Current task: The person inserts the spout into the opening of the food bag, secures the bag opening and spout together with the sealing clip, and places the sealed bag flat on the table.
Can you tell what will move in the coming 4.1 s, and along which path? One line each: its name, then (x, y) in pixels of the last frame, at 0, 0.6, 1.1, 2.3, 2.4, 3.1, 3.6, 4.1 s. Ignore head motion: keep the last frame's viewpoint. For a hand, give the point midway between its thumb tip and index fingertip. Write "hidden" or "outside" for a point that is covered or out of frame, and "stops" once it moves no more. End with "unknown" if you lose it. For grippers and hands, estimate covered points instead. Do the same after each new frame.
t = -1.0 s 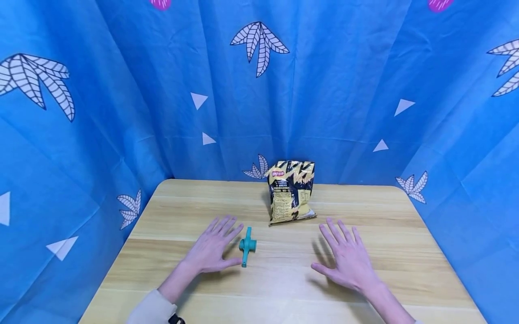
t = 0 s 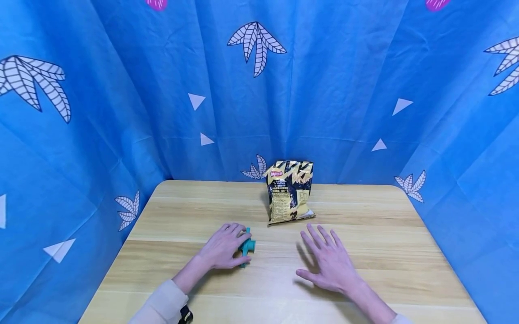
teal sealing clip: (247, 248) (246, 249) (246, 250) (263, 247) (264, 247) (266, 245) (267, 245) (270, 250)
teal capped spout: (250, 246) (250, 245) (251, 245) (260, 240) (261, 240) (263, 239) (264, 239) (265, 245)
left hand: (248, 247) (250, 248) (249, 249) (259, 241) (260, 241) (262, 239) (261, 242) (262, 247)
right hand: (297, 253) (295, 255) (292, 253) (275, 255) (274, 255) (274, 256) (278, 251) (282, 250)

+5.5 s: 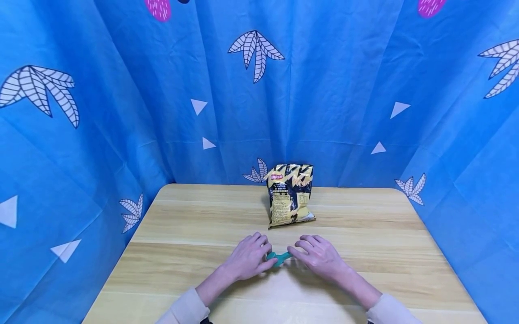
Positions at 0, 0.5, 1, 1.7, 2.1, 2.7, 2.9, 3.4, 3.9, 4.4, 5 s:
right hand: (289, 251) (288, 254) (288, 254) (288, 255) (289, 259) (290, 258) (291, 258) (291, 264) (289, 270) (291, 273) (298, 277)

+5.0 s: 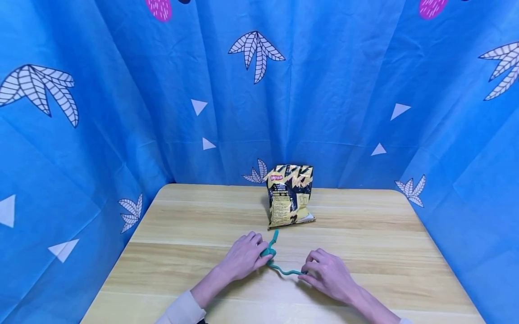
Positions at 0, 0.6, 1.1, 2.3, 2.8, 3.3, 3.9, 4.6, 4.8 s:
teal sealing clip: (277, 268) (272, 276) (269, 278) stops
right hand: (298, 278) (296, 288) (294, 292) (292, 286) (291, 263) (289, 236) (289, 211) (287, 187) (287, 182)

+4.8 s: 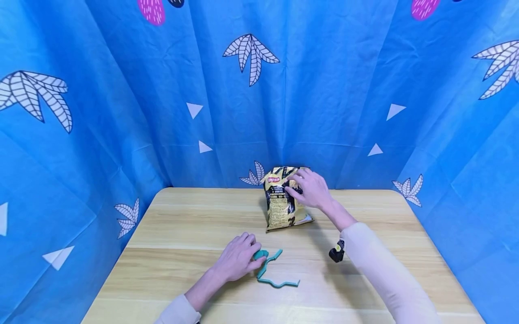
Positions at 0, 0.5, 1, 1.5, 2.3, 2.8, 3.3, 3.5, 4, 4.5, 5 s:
yellow and black snack bag: (287, 198) (287, 199) (287, 199) (287, 199) (287, 201) (288, 202) (288, 203) (288, 203) (288, 206) (289, 209) (289, 210)
right hand: (284, 184) (281, 179) (278, 175) (276, 175) (278, 176) (280, 179) (283, 182) (284, 183) (284, 187) (285, 191) (288, 194)

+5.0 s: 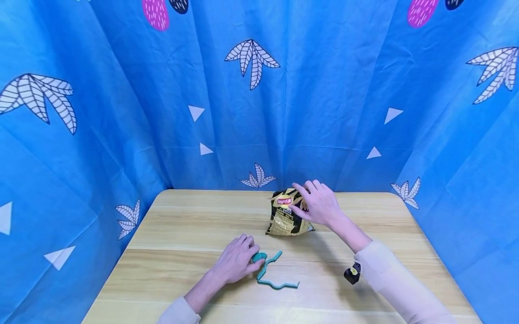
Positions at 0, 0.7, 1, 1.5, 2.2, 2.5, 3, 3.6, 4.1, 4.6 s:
teal capped spout: (259, 257) (255, 246) (255, 240) (255, 229) (260, 216) (263, 212) (265, 205) (267, 202) (269, 197) (272, 197)
left hand: (256, 261) (252, 250) (252, 242) (252, 231) (256, 218) (258, 214) (261, 206) (262, 202) (264, 198) (267, 199)

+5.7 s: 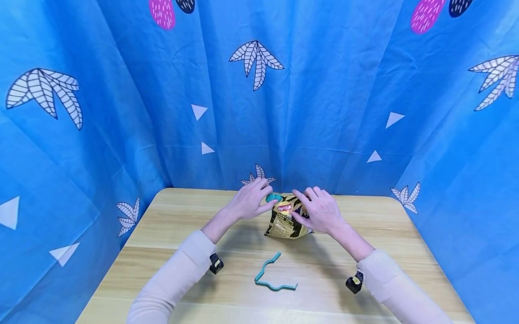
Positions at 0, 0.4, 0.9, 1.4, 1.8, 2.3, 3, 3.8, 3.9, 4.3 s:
left hand: (269, 200) (271, 199) (273, 198) (274, 198) (271, 198) (264, 202) (260, 222) (264, 244) (265, 247) (267, 258)

